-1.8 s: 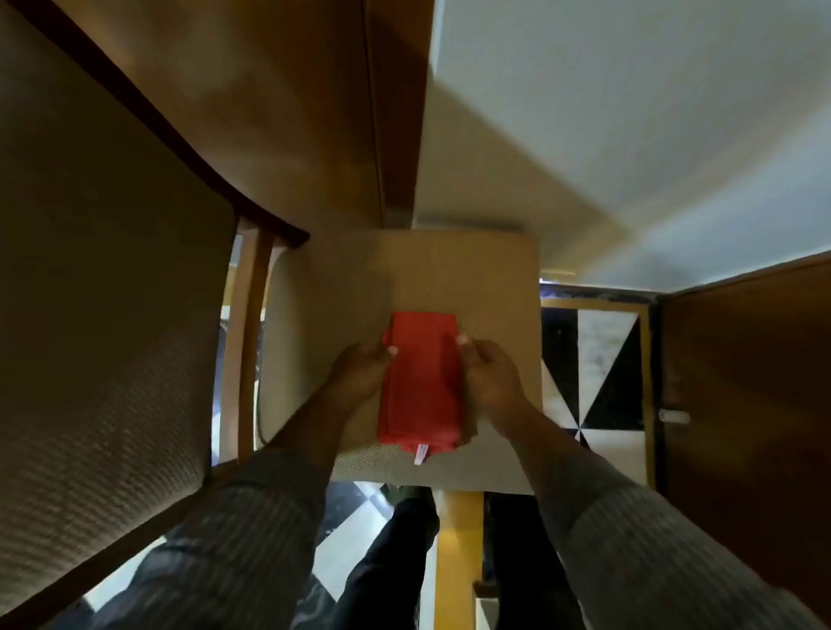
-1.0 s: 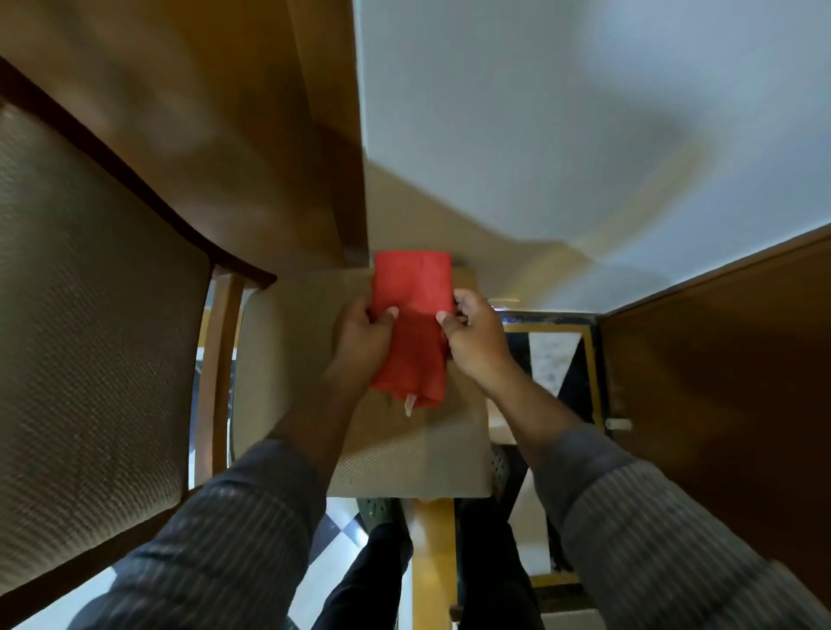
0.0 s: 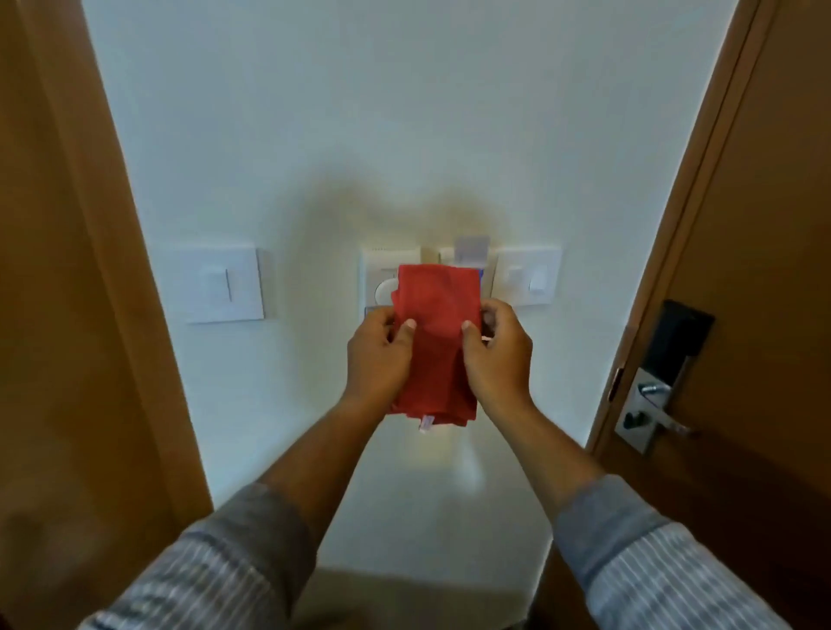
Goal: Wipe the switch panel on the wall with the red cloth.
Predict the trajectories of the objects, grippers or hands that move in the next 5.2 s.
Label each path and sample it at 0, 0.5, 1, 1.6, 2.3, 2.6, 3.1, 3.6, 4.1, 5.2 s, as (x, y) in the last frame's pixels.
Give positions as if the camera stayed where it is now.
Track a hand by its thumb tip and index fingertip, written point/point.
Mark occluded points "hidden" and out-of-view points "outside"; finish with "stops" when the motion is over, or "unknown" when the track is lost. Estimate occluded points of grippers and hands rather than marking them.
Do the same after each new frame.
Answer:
folded red cloth: (436, 344) (476, 312) (462, 306) (465, 307) (473, 296) (482, 308) (480, 305) (477, 299) (479, 301) (484, 305)
left hand: (408, 315)/(410, 313) (454, 303)/(453, 297) (434, 209)/(407, 183) (433, 189)/(386, 114) (439, 187)/(386, 111) (437, 187)/(388, 110) (436, 186)/(387, 111) (437, 186)/(388, 111) (437, 185)/(388, 111) (433, 181)/(388, 110)
right hand: (470, 320)/(474, 299) (498, 292)/(492, 268) (456, 307)/(476, 266) (432, 313)/(441, 269) (443, 296)/(453, 251) (456, 314)/(444, 288) (455, 310)/(442, 281) (439, 307)/(440, 265) (444, 311)/(436, 274) (455, 309)/(451, 272)

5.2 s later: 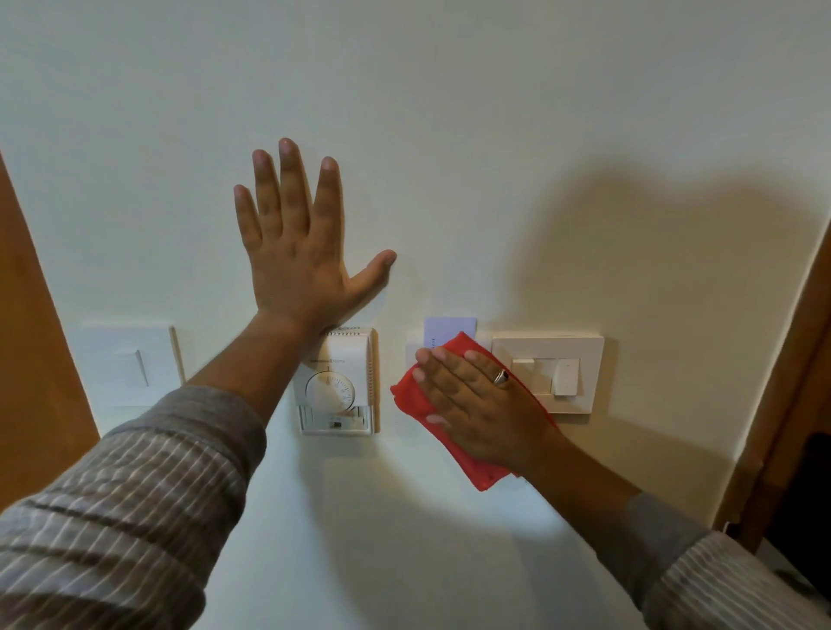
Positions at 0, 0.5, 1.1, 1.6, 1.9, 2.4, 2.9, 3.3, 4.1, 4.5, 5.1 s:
folded red cloth: (471, 410) (467, 415) (463, 430) (486, 424) (460, 434) (467, 430) (476, 430) (445, 417) (445, 416) (450, 418) (447, 427)
left hand: (388, 242)/(319, 157) (388, 243)/(318, 158) (388, 243)/(314, 160) (387, 242)/(311, 156) (387, 243)/(311, 155) (387, 245)/(313, 157) (390, 249)/(314, 157) (392, 252)/(314, 159) (393, 252)/(315, 159) (395, 256)/(316, 160) (376, 284)/(310, 206)
right hand: (434, 410)/(421, 361) (421, 418)/(417, 364) (419, 442)/(410, 387) (440, 433)/(437, 376) (420, 451)/(409, 394) (429, 440)/(410, 392) (443, 433)/(418, 396) (402, 416)/(402, 361) (408, 407)/(418, 351) (424, 405)/(423, 351) (461, 375)/(479, 372)

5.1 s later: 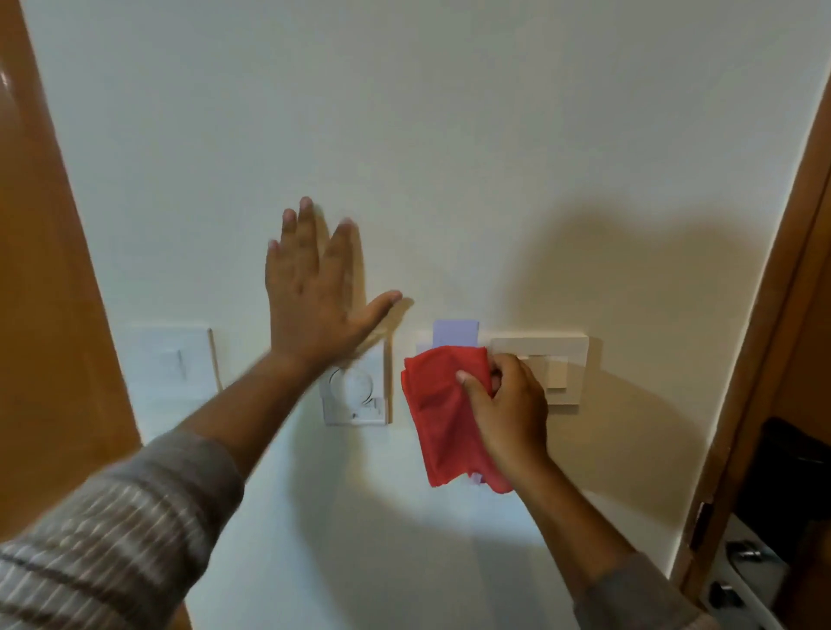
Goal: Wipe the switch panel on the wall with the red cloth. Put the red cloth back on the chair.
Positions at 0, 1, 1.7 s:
folded red cloth: (453, 416) outside outside
left hand: (393, 291)/(335, 224) (171, 574)/(204, 576) outside
right hand: (465, 370)/(480, 367) (234, 618)/(254, 566) outside

